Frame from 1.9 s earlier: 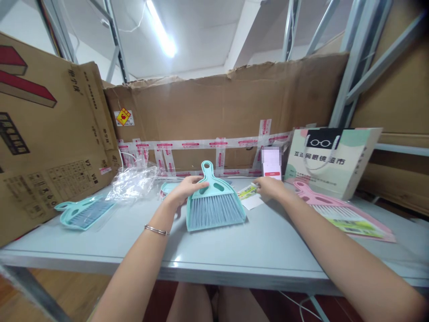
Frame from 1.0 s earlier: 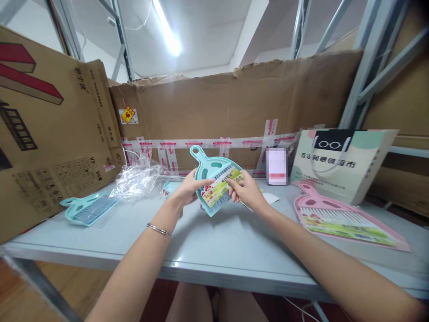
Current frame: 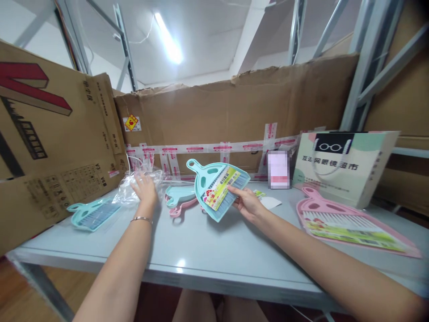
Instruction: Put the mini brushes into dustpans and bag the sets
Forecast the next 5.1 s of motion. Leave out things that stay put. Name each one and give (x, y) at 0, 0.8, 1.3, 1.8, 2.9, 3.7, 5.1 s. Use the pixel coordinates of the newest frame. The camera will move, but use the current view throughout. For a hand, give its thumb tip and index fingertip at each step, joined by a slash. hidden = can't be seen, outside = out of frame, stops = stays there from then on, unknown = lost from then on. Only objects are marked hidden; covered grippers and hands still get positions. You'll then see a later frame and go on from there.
teal dustpan and brush set: (218, 186) (223, 184) (227, 175) (223, 181) (218, 179) (219, 177) (218, 172)
colorful label card: (223, 188) (226, 185) (230, 177) (227, 186) (219, 183) (219, 180) (218, 185)
clear plastic bag: (137, 186) (207, 167) (216, 163) (220, 172) (217, 180) (218, 179) (217, 176)
left hand: (155, 186)/(153, 177) (211, 184)/(217, 184) (205, 169)/(191, 161) (221, 190)/(212, 177) (211, 186)/(208, 185) (209, 183)/(203, 181) (203, 193)/(200, 179)
right hand: (227, 187)/(228, 184) (228, 186)/(230, 183) (233, 181)/(237, 178) (237, 178)/(239, 179) (239, 188)/(235, 184) (240, 186)/(237, 182) (236, 181)/(240, 172)

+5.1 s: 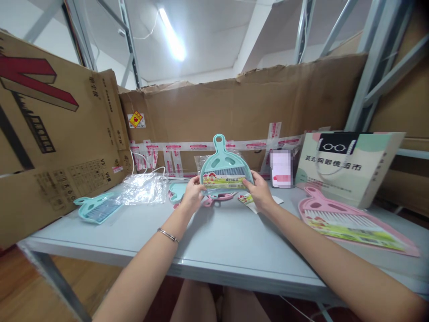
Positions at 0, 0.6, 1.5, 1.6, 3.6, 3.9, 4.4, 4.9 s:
teal dustpan and brush set: (224, 168) (279, 170) (341, 209) stops
colorful label card: (223, 182) (285, 180) (349, 217) stops
clear plastic bag: (223, 173) (278, 172) (347, 217) stops
teal dustpan: (178, 191) (178, 191) (180, 186) (180, 185) (221, 212) (220, 209) (222, 208) (230, 214)
teal mini brush: (219, 190) (219, 190) (219, 190) (219, 190) hidden (251, 168) (222, 207) (229, 209)
left hand: (206, 190)/(203, 176) (215, 181)/(208, 175) unknown
right hand: (239, 179)/(243, 170) (308, 180)/(305, 173) (347, 188)/(344, 180) (323, 174)/(321, 165) unknown

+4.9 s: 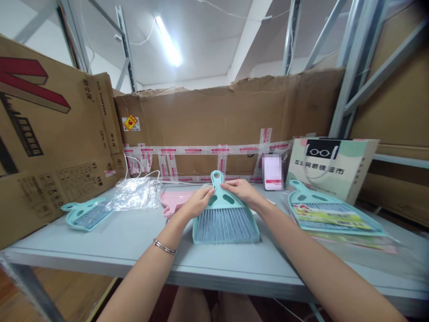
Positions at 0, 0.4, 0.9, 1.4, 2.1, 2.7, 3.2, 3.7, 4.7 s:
teal dustpan: (225, 217) (224, 218) (219, 216) (219, 215) (206, 190) (214, 180) (214, 180) (212, 188) (218, 188)
teal mini brush: (224, 213) (223, 213) (219, 211) (218, 211) (207, 185) (214, 177) (213, 176) (211, 183) (215, 183)
colorful label card: (247, 198) (249, 198) (250, 197) (248, 194) (221, 186) (221, 188) (218, 183) (216, 189) (220, 189)
clear plastic bag: (136, 194) (136, 194) (136, 194) (136, 194) (136, 194) (136, 194) (136, 194) (134, 192) (209, 173)
left hand: (216, 189)/(222, 191) (216, 190)/(221, 195) (211, 189)/(210, 199) (212, 190)/(213, 197) (202, 179)/(205, 184) (213, 186)/(208, 182) (210, 185)/(207, 178) (147, 195)/(146, 193) (207, 183)/(206, 177)
right hand: (218, 186)/(218, 189) (216, 187)/(218, 190) (256, 198)/(253, 191) (242, 199)/(250, 194) (218, 183)/(232, 173) (218, 184)/(231, 178) (220, 180)/(221, 179) (218, 187)/(218, 185) (219, 188)/(221, 184)

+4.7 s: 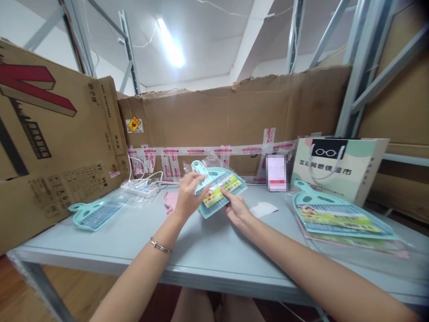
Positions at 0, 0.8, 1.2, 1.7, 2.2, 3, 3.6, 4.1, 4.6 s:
teal dustpan: (220, 189) (218, 193) (218, 187) (220, 177) (210, 175) (212, 174) hidden hidden hidden
teal mini brush: (218, 184) (216, 188) (216, 184) (218, 174) (209, 169) (211, 171) hidden hidden hidden
colorful label card: (222, 191) (219, 190) (218, 186) (222, 177) (212, 184) (215, 186) hidden hidden hidden
clear plastic bag: (211, 174) (217, 189) (216, 186) (218, 178) (208, 174) (211, 174) hidden hidden hidden
left hand: (209, 184)/(209, 178) (208, 188)/(208, 191) (207, 197)/(207, 190) (200, 186)/(202, 174) (194, 180)/(190, 188) (196, 186)/(189, 174) (205, 188)/(207, 182) stops
right hand: (221, 189)/(223, 185) (230, 191)/(229, 188) (234, 188)/(229, 181) (234, 184)/(235, 183) (225, 201)/(228, 170) (225, 192)/(225, 182) unknown

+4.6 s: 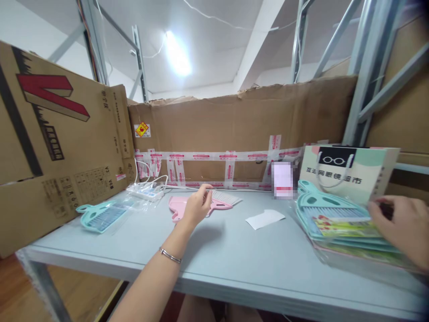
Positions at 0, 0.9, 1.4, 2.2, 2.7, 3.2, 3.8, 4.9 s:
pink dustpan: (180, 207) (191, 192) (236, 222) (196, 176) (188, 177) (211, 198) (231, 217) (238, 229)
pink mini brush: (222, 203) (222, 203) (221, 204) (219, 205) (219, 207) (230, 204) (231, 211) (238, 223)
left hand: (210, 193)/(213, 190) (189, 201)/(195, 199) (214, 200)/(219, 198) (175, 184)/(172, 179) (170, 184)/(167, 178) (207, 189)/(202, 189) (220, 196)/(210, 186) (233, 197)/(231, 203)

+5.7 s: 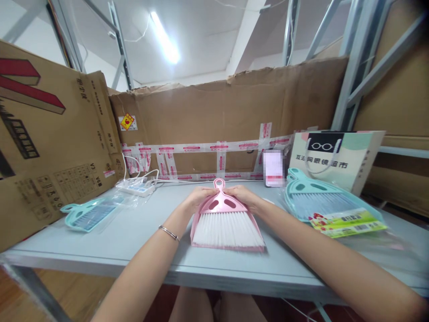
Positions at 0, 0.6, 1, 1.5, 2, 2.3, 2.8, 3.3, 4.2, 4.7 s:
pink dustpan: (226, 224) (227, 224) (225, 222) (227, 224) (223, 221) (223, 219) (223, 221) (223, 222) (220, 217) (204, 197)
pink mini brush: (225, 216) (225, 217) (224, 215) (225, 217) (222, 214) (222, 213) (222, 214) (221, 215) (220, 211) (204, 192)
left hand: (222, 191)/(220, 194) (223, 191)/(222, 193) (222, 190)/(220, 192) (223, 191)/(221, 192) (219, 187)/(219, 187) (222, 192)/(223, 189) (221, 188)/(219, 198) (217, 192)/(215, 203) (220, 195)/(218, 201) (201, 181)/(199, 185)
right hand: (221, 192)/(222, 195) (221, 193)/(222, 194) (220, 192)/(220, 193) (220, 191)/(221, 192) (220, 189)/(217, 189) (220, 191)/(217, 189) (219, 191)/(219, 191) (218, 191)/(217, 193) (218, 184)/(217, 188) (257, 218)/(245, 200)

